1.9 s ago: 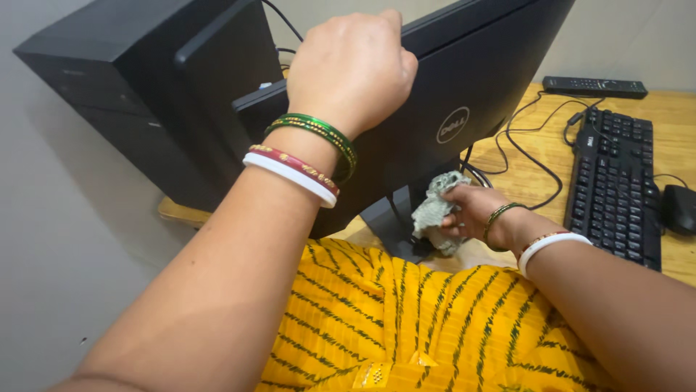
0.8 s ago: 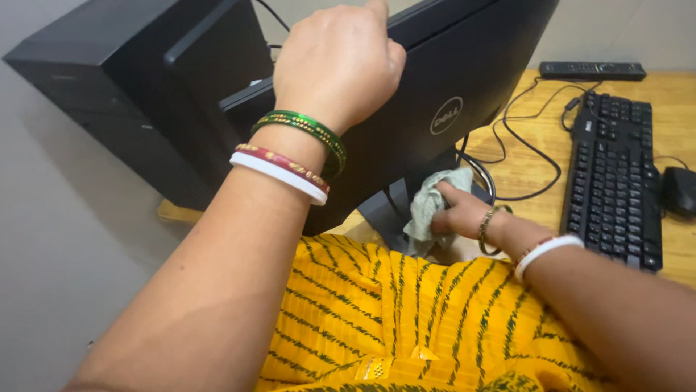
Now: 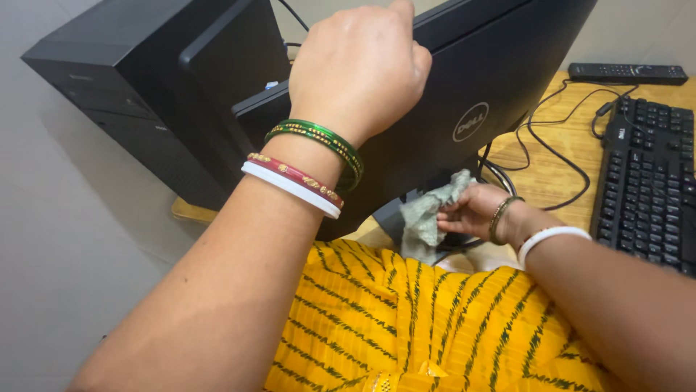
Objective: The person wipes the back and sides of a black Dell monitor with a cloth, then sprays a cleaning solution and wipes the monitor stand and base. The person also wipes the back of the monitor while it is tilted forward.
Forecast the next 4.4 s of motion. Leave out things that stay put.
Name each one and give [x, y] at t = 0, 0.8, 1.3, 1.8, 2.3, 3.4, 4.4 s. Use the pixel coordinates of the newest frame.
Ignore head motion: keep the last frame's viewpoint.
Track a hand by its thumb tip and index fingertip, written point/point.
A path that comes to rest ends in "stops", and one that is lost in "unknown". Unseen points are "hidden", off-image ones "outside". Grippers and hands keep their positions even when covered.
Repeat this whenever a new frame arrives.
pale green cloth: [428, 216] [488, 179] [460, 188] [454, 197] [462, 224] [479, 225] [479, 253]
left hand: [412, 49]/[392, 43] [413, 47]/[396, 37] [416, 40]/[399, 56] [416, 41]/[400, 36] [411, 40]/[393, 41] [411, 37]/[403, 11] [326, 204]/[305, 177]
right hand: [454, 204]/[449, 201] [492, 185]/[499, 167] [455, 216]/[459, 196] [467, 193]/[467, 194] [482, 211]/[483, 223] [509, 199]/[511, 214] [487, 222]/[501, 228]

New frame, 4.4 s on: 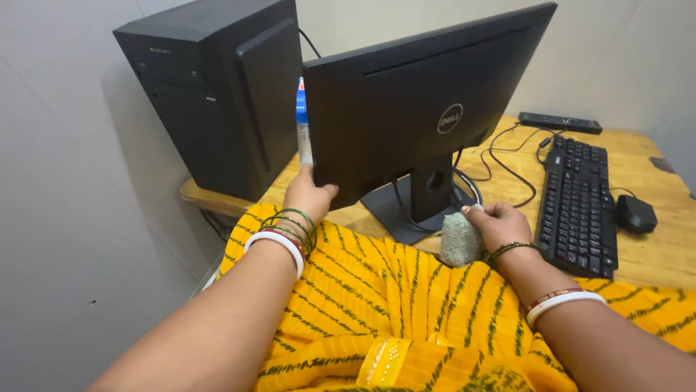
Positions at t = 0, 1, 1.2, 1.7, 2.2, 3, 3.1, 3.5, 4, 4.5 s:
pale green cloth: [459, 238] [426, 182] [417, 186] [443, 212] [444, 165] [470, 193] [464, 197] [441, 223] [426, 191] [448, 173]
left hand: [333, 188]/[314, 165] [332, 203]/[334, 193] [332, 203]/[332, 194] [333, 202]/[332, 194] [331, 204]/[331, 195] [331, 202]/[331, 196] [331, 202]/[331, 197] [332, 201]/[333, 194] [333, 203]/[333, 197] [333, 204]/[332, 200]
right hand: [465, 211]/[476, 218] [425, 178]/[439, 163] [414, 187]/[424, 168] [428, 221]/[428, 207] [442, 176]/[454, 153] [450, 216]/[453, 205] [448, 221]/[449, 212] [439, 221]/[440, 206] [424, 196]/[436, 168] [448, 179]/[458, 152]

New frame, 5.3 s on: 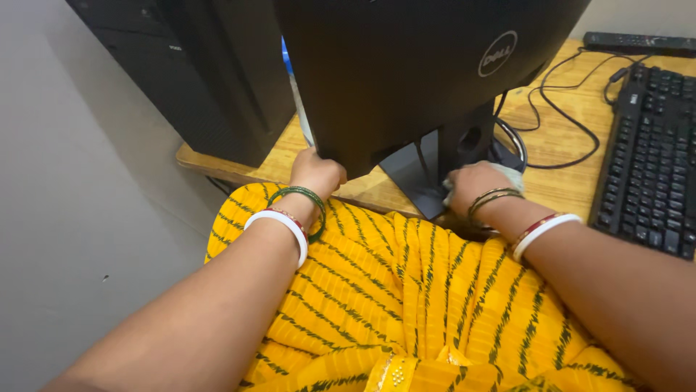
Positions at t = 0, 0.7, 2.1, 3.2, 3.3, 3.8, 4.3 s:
pale green cloth: [502, 177] [504, 158] [476, 152] [463, 172] [458, 150] [468, 145] [476, 164]
right hand: [455, 197]/[455, 186] [492, 187]/[483, 165] [472, 176]/[472, 151] [451, 187]/[464, 163] [449, 168]/[464, 144] [452, 177]/[451, 154] [453, 193]/[452, 179]

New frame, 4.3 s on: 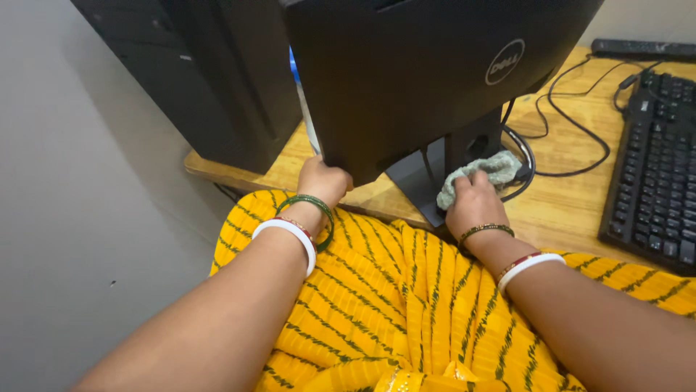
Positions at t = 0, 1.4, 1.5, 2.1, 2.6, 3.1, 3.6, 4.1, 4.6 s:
black Dell monitor: [439, 65] [437, 84] [436, 80] [445, 68] [449, 74] [449, 69] [450, 76] [464, 80] [443, 90]
pale green cloth: [481, 173] [487, 167] [482, 175] [380, 210] [388, 200] [419, 217] [580, 221] [583, 237] [613, 249]
left hand: [347, 181]/[346, 175] [369, 195]/[367, 177] [368, 196]/[366, 178] [372, 195]/[372, 180] [374, 200]/[371, 183] [373, 195]/[368, 180] [367, 123]/[359, 93] [386, 29]/[381, 23] [412, 21]/[396, 17]
right hand: [457, 202]/[457, 188] [495, 180]/[496, 170] [493, 183]/[495, 171] [400, 210]/[408, 175] [399, 194]/[422, 159] [447, 208]/[445, 193] [576, 210]/[596, 192] [577, 212]/[641, 189] [508, 198]/[518, 176]

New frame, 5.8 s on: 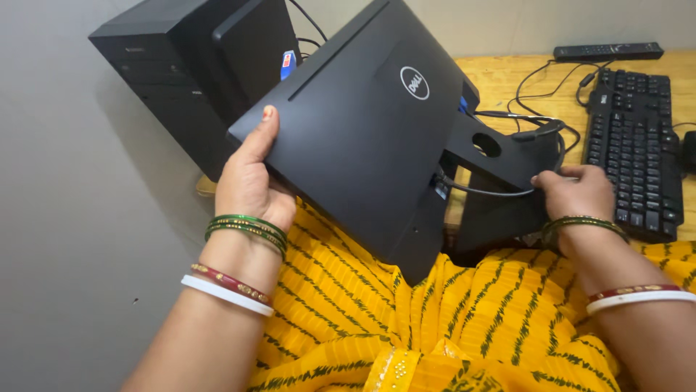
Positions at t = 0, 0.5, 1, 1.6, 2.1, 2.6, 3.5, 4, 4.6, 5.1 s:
black Dell monitor: [370, 136] [370, 157] [367, 165] [366, 169] [365, 171] [367, 169] [369, 170] stops
left hand: [268, 110]/[281, 105] [271, 154]/[280, 149] [280, 172]/[285, 169] [282, 175]/[286, 173] [281, 175]/[288, 173] [283, 174]/[288, 172] [284, 176]/[290, 175] [286, 177]/[291, 176] stops
right hand: [537, 179]/[561, 174] [551, 169]/[586, 156] [546, 161]/[586, 144] [448, 187]/[450, 173] [447, 189]/[452, 178] [451, 184]/[459, 178] [435, 183]/[443, 167] [437, 184]/[448, 174] [439, 185]/[446, 173] [444, 185]/[452, 172]

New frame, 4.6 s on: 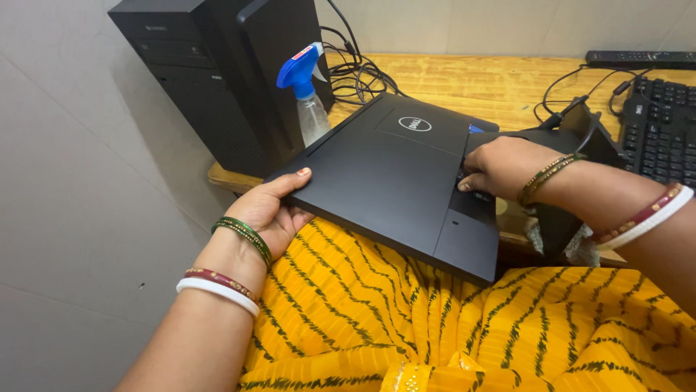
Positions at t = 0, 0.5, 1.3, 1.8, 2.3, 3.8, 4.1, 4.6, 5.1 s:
black Dell monitor: [394, 171] [395, 171] [391, 192] [398, 192] [395, 193] [392, 187] [396, 189] stops
left hand: [305, 170]/[309, 169] [304, 170]/[314, 169] [324, 167]/[291, 148] [469, 213]/[474, 176] [492, 212]/[477, 187] [472, 189]/[463, 157] [479, 203]/[468, 163] stops
right hand: [462, 189]/[469, 177] [467, 189]/[475, 176] [470, 204]/[479, 191] [475, 205]/[484, 200] [470, 208]/[485, 199] [461, 208]/[473, 192] [468, 202]/[475, 193] [474, 203]/[475, 191] [476, 208]/[480, 195]

